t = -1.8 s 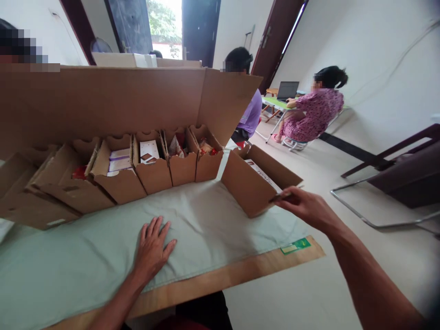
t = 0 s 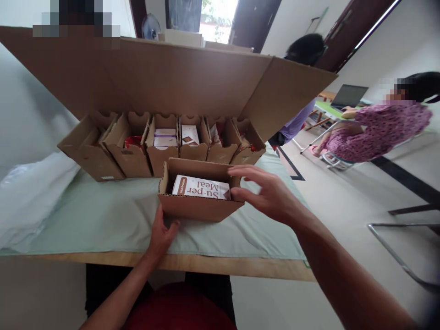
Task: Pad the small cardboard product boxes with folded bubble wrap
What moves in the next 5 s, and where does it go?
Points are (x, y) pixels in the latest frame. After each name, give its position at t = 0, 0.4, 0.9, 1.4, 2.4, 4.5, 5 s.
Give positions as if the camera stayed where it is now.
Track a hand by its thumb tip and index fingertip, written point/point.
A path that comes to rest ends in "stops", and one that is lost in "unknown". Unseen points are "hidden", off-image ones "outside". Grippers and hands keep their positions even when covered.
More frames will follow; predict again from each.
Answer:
open cardboard box containing a white Super Meal carton: (201, 192) (203, 192) (202, 193) (200, 194) (201, 175) (226, 173) (226, 173)
right hand: (232, 190)/(224, 175) (199, 200)/(185, 177) (191, 197)/(181, 178) (272, 183)/(265, 176) (217, 201)/(224, 185) (225, 208)/(235, 198) (225, 210)/(234, 200)

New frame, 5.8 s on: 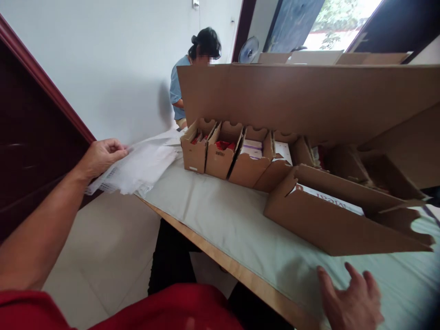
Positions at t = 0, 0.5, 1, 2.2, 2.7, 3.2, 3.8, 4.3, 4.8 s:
open cardboard box containing a white Super Meal carton: (337, 213) (337, 213) (337, 213) (337, 213) (337, 213) (337, 213) (331, 215) (316, 207) (316, 207)
clear bubble wrap sheet: (136, 161) (169, 199) outside (264, 238) (272, 237) (263, 234) (308, 258) stops
right hand: (318, 262)/(335, 256) (241, 234)/(256, 174) (284, 271)/(278, 261) (260, 242)/(265, 230) (291, 258)/(295, 245) (264, 253)/(272, 240) (342, 245)/(340, 239) (294, 248)/(305, 234) (285, 258)/(294, 248)

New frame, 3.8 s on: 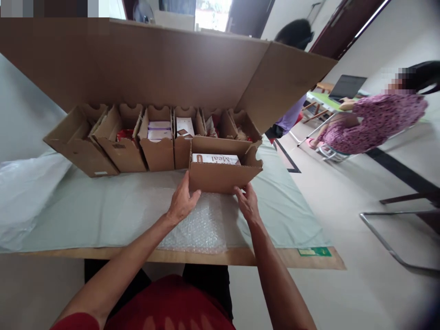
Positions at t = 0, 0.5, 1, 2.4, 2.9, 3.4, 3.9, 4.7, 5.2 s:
clear bubble wrap sheet: (191, 220) (191, 220) (191, 220) (161, 273) (154, 262) (158, 243) (167, 223) (165, 229) (124, 228)
left hand: (198, 188)/(190, 167) (183, 204)/(182, 186) (137, 216)/(133, 201) (131, 220)/(121, 209) (132, 220)/(125, 207) (133, 222)/(126, 208) (187, 228)/(188, 209) (184, 248)/(186, 229) (175, 267)/(177, 238)
right hand: (234, 185)/(235, 180) (208, 204)/(214, 189) (207, 214)/(212, 202) (211, 218)/(212, 218) (213, 218)/(218, 204) (216, 219)/(225, 207) (219, 220)/(227, 207) (218, 226)/(226, 211) (163, 209)/(174, 190)

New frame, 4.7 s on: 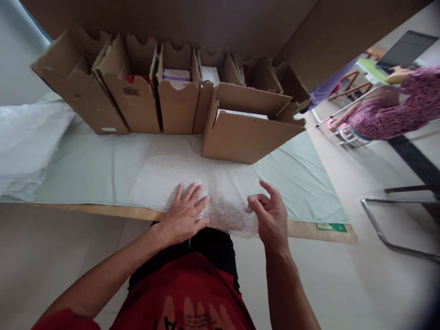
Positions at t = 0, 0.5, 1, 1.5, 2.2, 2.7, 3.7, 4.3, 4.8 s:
clear bubble wrap sheet: (199, 192) (178, 184) (176, 183) (171, 186) (167, 188) (170, 186) (176, 185) (180, 182) (178, 182)
left hand: (207, 215)/(208, 197) (200, 231)/(201, 205) (201, 224)/(202, 208) (164, 212)/(165, 218) (155, 211)/(156, 219) (151, 197)/(152, 200) (150, 167)/(156, 160) (185, 184)/(186, 168) (180, 187)/(175, 170)
right hand: (249, 196)/(258, 182) (196, 171)/(205, 152) (189, 167)/(198, 150) (160, 164)/(165, 152) (149, 166)/(153, 153) (171, 171)/(164, 163) (204, 181)/(202, 169) (190, 175)/(187, 161) (187, 175)/(188, 162)

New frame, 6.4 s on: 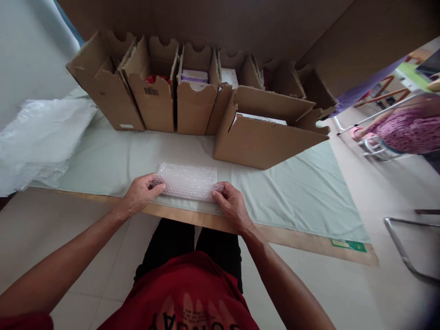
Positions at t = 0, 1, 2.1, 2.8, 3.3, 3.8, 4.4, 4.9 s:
clear bubble wrap sheet: (187, 182) (189, 186) (190, 185) (187, 179) (187, 177) (185, 175) (190, 174) (190, 173)
left hand: (165, 186)/(165, 186) (166, 180)/(164, 174) (185, 198)/(191, 185) (170, 157)/(184, 157) (173, 205)/(183, 202) (173, 190)/(180, 191) (178, 189)/(180, 186) (181, 179)/(182, 176)
right hand: (213, 191)/(213, 190) (214, 191)/(216, 179) (202, 205)/(196, 192) (180, 211)/(182, 200) (196, 195)/(184, 187) (196, 208)/(190, 186) (193, 188)/(194, 191) (195, 183)/(196, 174)

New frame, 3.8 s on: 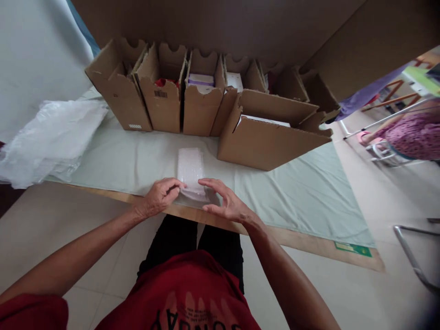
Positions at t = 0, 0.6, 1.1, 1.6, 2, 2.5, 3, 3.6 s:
clear bubble wrap sheet: (191, 173) (196, 173) (195, 172) (196, 170) (197, 181) (197, 179) (206, 194) (234, 188)
left hand: (179, 188)/(185, 189) (183, 187)/(185, 184) (186, 178)/(188, 175) (188, 189)/(194, 178) (188, 185)/(191, 181) (189, 176)/(189, 165) (198, 192)/(210, 174) (226, 196)/(229, 193)
right hand: (201, 206)/(196, 184) (198, 187)/(199, 190) (200, 182)/(201, 174) (200, 187)/(194, 186) (200, 188)/(199, 180) (202, 179)/(200, 169) (205, 199)/(204, 189) (244, 194)/(244, 179)

